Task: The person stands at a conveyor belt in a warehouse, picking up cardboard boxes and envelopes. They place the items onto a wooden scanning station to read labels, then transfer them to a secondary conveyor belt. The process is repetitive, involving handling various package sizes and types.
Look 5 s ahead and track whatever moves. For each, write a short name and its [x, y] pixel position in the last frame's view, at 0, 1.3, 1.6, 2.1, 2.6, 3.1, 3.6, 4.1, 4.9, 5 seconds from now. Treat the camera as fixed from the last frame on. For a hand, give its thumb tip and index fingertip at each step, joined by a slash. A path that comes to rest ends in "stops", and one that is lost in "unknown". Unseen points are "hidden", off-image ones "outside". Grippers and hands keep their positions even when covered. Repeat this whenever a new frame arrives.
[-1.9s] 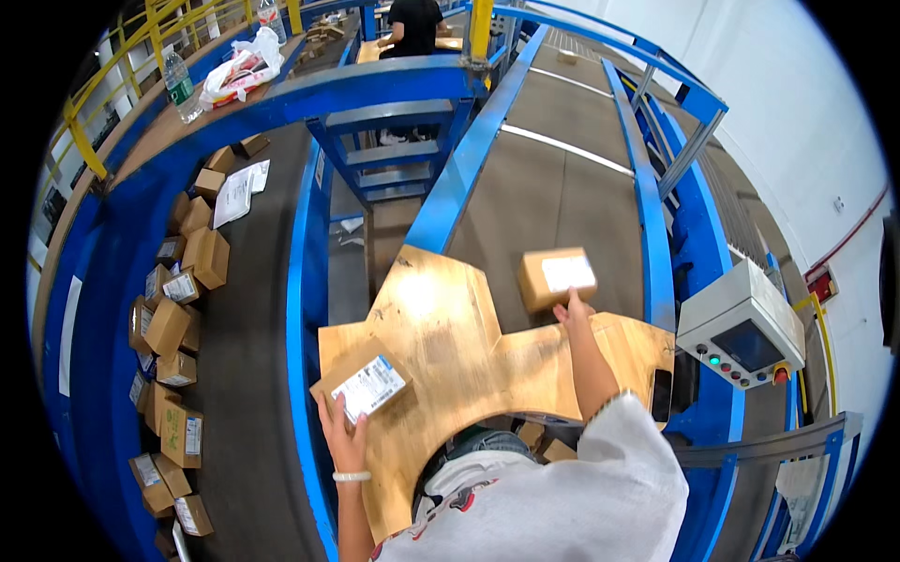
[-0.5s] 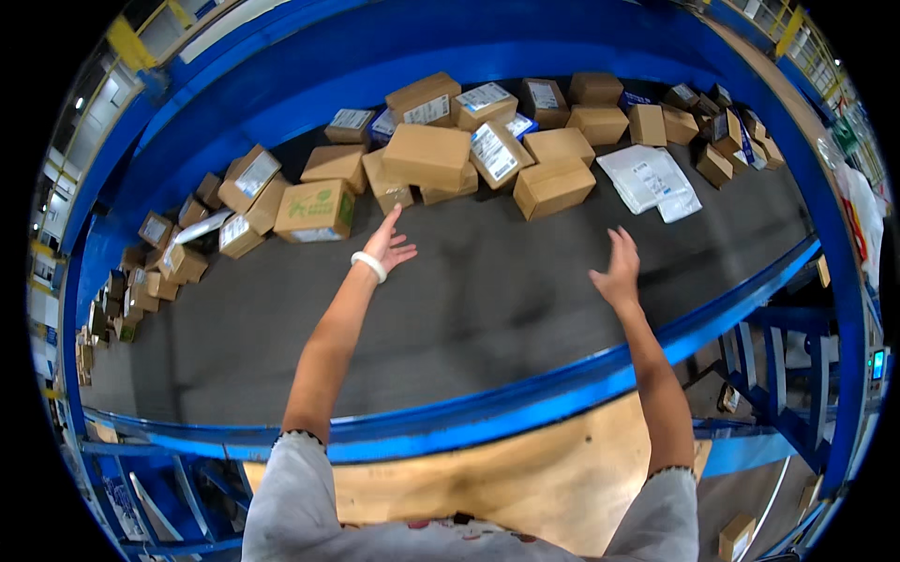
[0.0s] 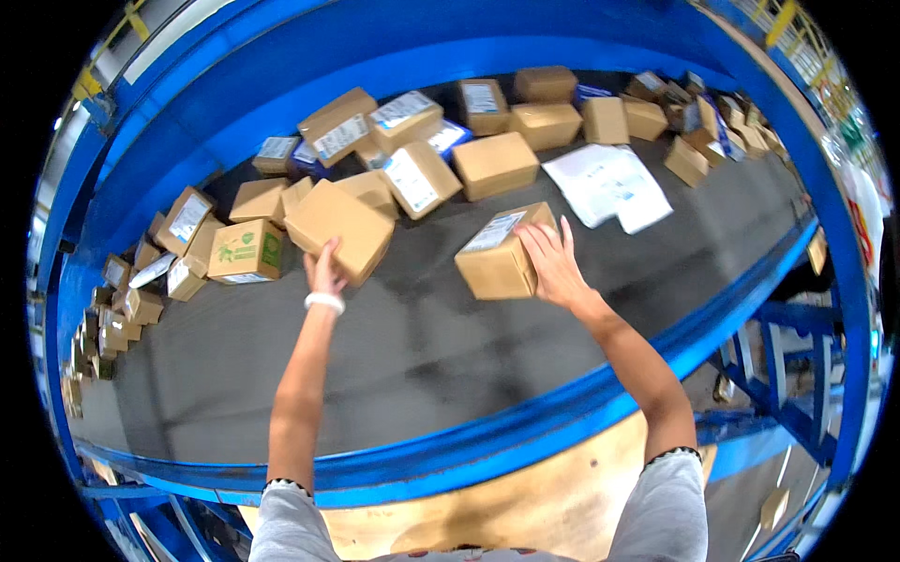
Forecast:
rectangular labeled cardboard box: [340, 229] hidden hidden [723, 542] hidden hidden hidden hidden hidden hidden
taped labeled cardboard box: [503, 253] [706, 556] [776, 511] [776, 511] [776, 511] [776, 511] [776, 511] [776, 511] hidden hidden
white padded envelope: [591, 183] [591, 183] [591, 183] [591, 183] [591, 183] [635, 221] [825, 297] [813, 319] [802, 415] [796, 426]
white padded envelope: [640, 200] [640, 200] [640, 200] [640, 200] [640, 200] [676, 208] [875, 317] [838, 403] [877, 374] [877, 374]
left hand: [332, 241]/[316, 244] [651, 521]/[681, 499] [697, 491]/[700, 440] [717, 544]/[726, 528] [565, 260]/[549, 278] [583, 239]/[574, 244] [790, 308]/[779, 306] [775, 295]/[772, 278] [789, 396]/[795, 388] [793, 399]/[796, 396]
right hand: [528, 269]/[515, 230] outside/[683, 555] [734, 531]/[725, 530] [718, 542]/[704, 535] [765, 338]/[763, 336] [657, 233]/[653, 234] [854, 373]/[857, 370] [779, 413]/[784, 413] [797, 421]/[796, 434] [786, 427]/[796, 433]

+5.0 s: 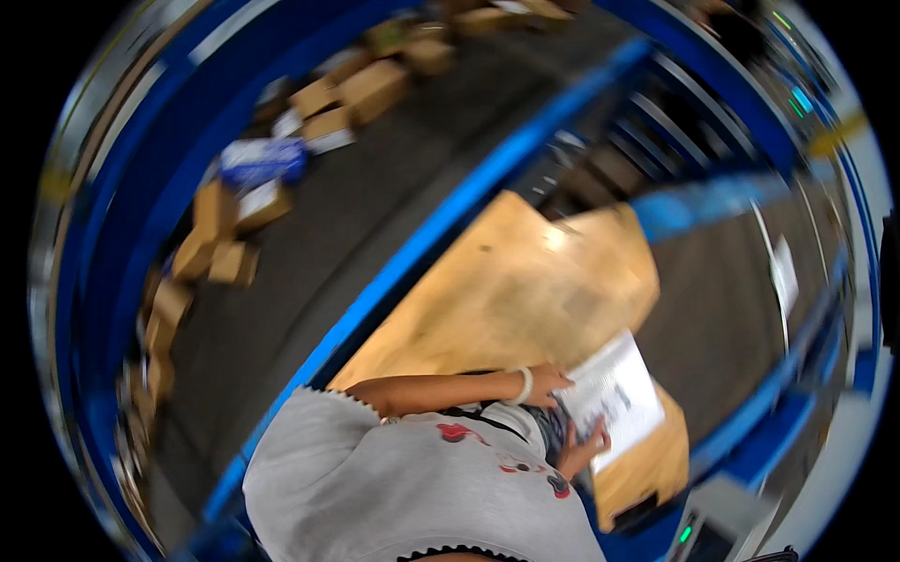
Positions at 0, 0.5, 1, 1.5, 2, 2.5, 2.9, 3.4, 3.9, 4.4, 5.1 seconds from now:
white padded envelope: [612, 398] [711, 287] hidden hidden hidden hidden hidden hidden hidden hidden hidden
small labeled cardboard box: [326, 131] [326, 131] [333, 119] [358, 116] [375, 110] [466, 95] [546, 60] [723, 117] [729, 102] [738, 93] [771, 177]
large cardboard box: [373, 90] [373, 90] [352, 71] [383, 63] [390, 58] [468, 37] [675, 28] [783, 175] [781, 181] [810, 166] [810, 166]
left hand: [550, 402]/[571, 381] [385, 245]/[382, 229] [334, 153]/[327, 119] [366, 135]/[330, 136] [383, 142]/[358, 120] [474, 157]/[443, 128] [529, 80]/[496, 60] [701, 130]/[703, 132] [688, 123]/[710, 107] [705, 123]/[720, 109] [634, 51]/[620, 41]
right hand: [571, 424]/[607, 416] [666, 204]/[679, 196] [371, 81]/[370, 62] [400, 87]/[413, 81] [402, 83]/[405, 88] [471, 70]/[472, 86] [694, 77]/[682, 72] [753, 240]/[764, 218] [757, 198]/[752, 213] [749, 187]/[742, 185] [777, 203]/[767, 208]

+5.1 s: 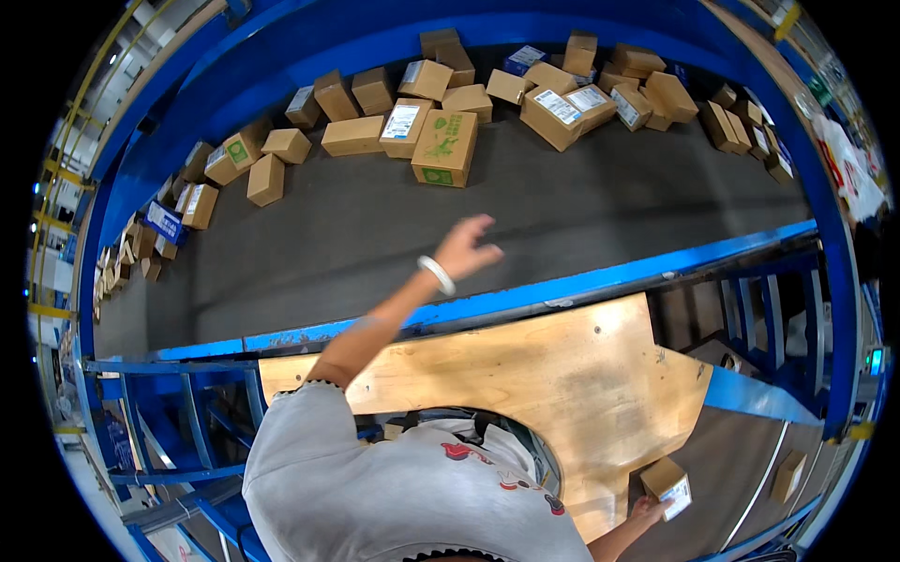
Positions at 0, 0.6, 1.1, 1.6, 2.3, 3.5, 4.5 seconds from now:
small labeled cardboard box: [667, 488] [760, 372] [760, 372] [760, 372] [760, 372] hidden hidden
cardboard box with green print: [444, 148] [458, 136] [521, 182] [803, 266] [796, 325] [820, 429] hidden
medium labeled cardboard box: [551, 117] [551, 117] [623, 150] [755, 427] [778, 456] hidden hidden
left hand: [498, 253]/[490, 221] [466, 168]/[429, 139] [502, 209]/[476, 197] [757, 236]/[764, 270] [739, 339]/[776, 326] [807, 337]/[810, 319] [764, 182]/[754, 164]
right hand: [675, 496]/[656, 493] [574, 137]/[597, 115] [635, 181]/[640, 160] [729, 473]/[763, 452] [770, 461]/[759, 451] [821, 426]/[812, 429] [844, 210]/[849, 195]

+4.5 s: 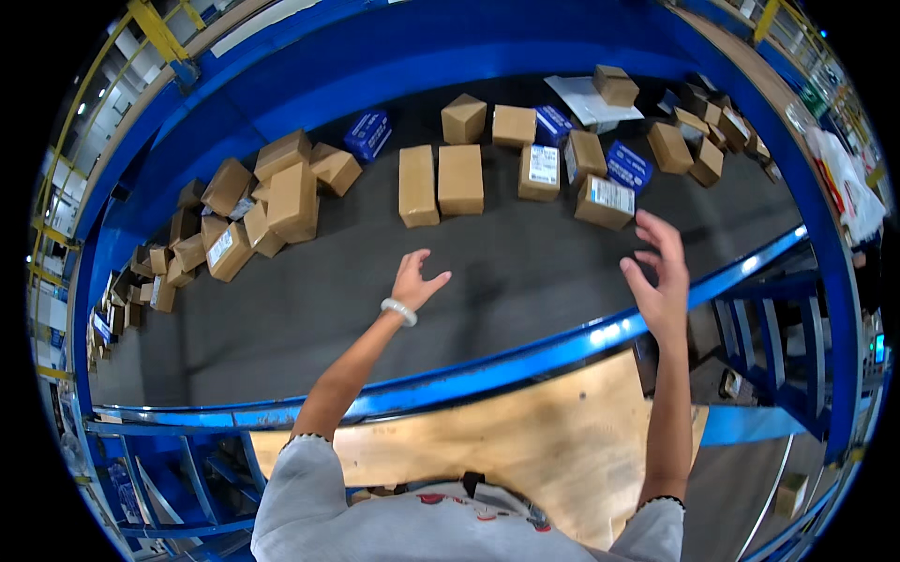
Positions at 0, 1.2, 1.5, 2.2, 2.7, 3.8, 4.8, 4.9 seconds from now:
rectangular labeled cardboard box: [460, 178] [685, 290] [710, 381] [710, 387] [663, 480] [847, 425] stops
small labeled cardboard box: [606, 201] [726, 436] [726, 479] [790, 470] [790, 470] hidden hidden hidden
rectangular labeled cardboard box: [669, 146] [669, 146] [669, 146] [669, 146] [669, 146] [641, 165] [803, 339] [799, 367]
rectangular labeled cardboard box: [706, 163] [706, 163] [706, 163] [706, 163] [706, 163] [667, 186] [779, 406] [779, 426]
left hand: [445, 276]/[427, 254] [638, 289]/[680, 313] [684, 347]/[687, 375] [686, 383]/[699, 347] [644, 465]/[672, 457] [627, 194]/[607, 169] [754, 321]/[755, 343] [756, 345]/[754, 368]
right hand: [624, 267]/[641, 215] [705, 471]/[736, 446] [691, 519]/[693, 535] [757, 481]/[740, 483] [648, 476]/[644, 473] [642, 183]/[672, 198] [749, 442]/[752, 429] [738, 459]/[742, 450]

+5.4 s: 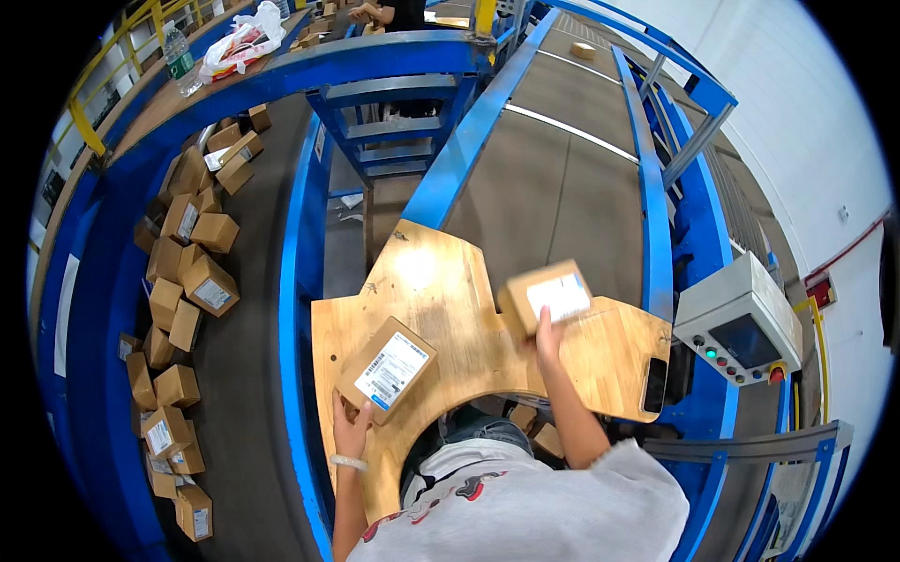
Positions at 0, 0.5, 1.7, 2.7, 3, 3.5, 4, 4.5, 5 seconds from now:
rectangular labeled cardboard box: [387, 370] [447, 345] [516, 12] [516, 12] [516, 12] [516, 12] hidden hidden hidden
rectangular labeled cardboard box: [548, 296] [529, 136] [529, 136] [529, 136] hidden hidden hidden hidden hidden
labeled cardboard box: [210, 285] [210, 285] [219, 283] [385, 117] [424, 140] [428, 119] [491, 107] [541, 124] [455, 56]
labeled cardboard box: [214, 232] [214, 232] [230, 233] [493, 140] [511, 153] [525, 46] stops
left hand: [365, 403]/[339, 384] [415, 360]/[383, 343] [247, 294]/[209, 308] [394, 175]/[399, 136] [439, 196]/[452, 164] [411, 164]/[397, 146] [479, 141]/[474, 128] [380, 137]/[375, 136] [279, 185]/[275, 168]
right hand: [533, 315]/[542, 317] [493, 365]/[490, 369] [241, 257]/[242, 223] [510, 199]/[505, 202] [522, 217]/[523, 230] [548, 149]/[544, 160] [505, 148]/[498, 160] [548, 131]/[545, 141] [335, 113]/[321, 107]

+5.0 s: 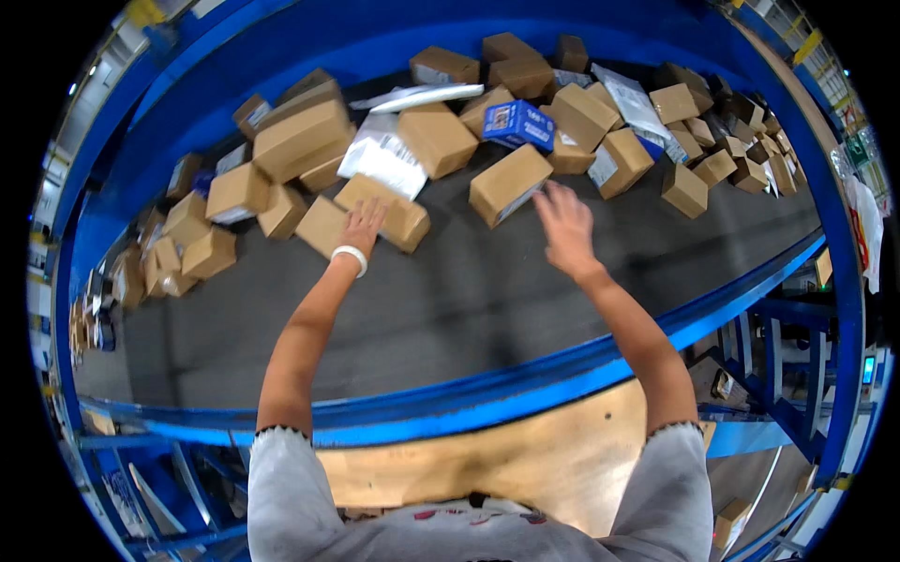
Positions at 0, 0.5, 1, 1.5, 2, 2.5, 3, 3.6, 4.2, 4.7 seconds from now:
long narrow cardboard box: [382, 212] [483, 264] [789, 441] [782, 496] [761, 509] [739, 513] hidden hidden hidden hidden
taped labeled cardboard box: [509, 183] [567, 224] [668, 545] [733, 527] [733, 527] [733, 527] [733, 527] [733, 527] [733, 527] hidden
small labeled cardboard box: [685, 190] [685, 190] [685, 190] [685, 190] [685, 190] [685, 190] [712, 214] [789, 267] [826, 391] [827, 389]
long narrow cardboard box: [714, 169] [714, 169] [714, 169] [714, 169] [714, 169] [714, 169] [709, 204] [787, 299] [773, 478] [809, 480]
left hand: [374, 232]/[392, 200] [444, 301]/[458, 260] [682, 365]/[703, 326] [716, 453]/[723, 437] [709, 506]/[726, 492] [721, 318]/[722, 293] [681, 234]/[703, 207] [775, 260]/[762, 251] [792, 391]/[800, 362] [801, 377]/[804, 359]
right hand: [561, 235]/[549, 196] [568, 246]/[587, 202] [665, 556]/[653, 542] [712, 544]/[697, 540] [693, 529]/[682, 520] [751, 498]/[742, 503] [740, 221]/[742, 195] [813, 300]/[804, 294] [768, 483]/[755, 481] [783, 463]/[777, 464]

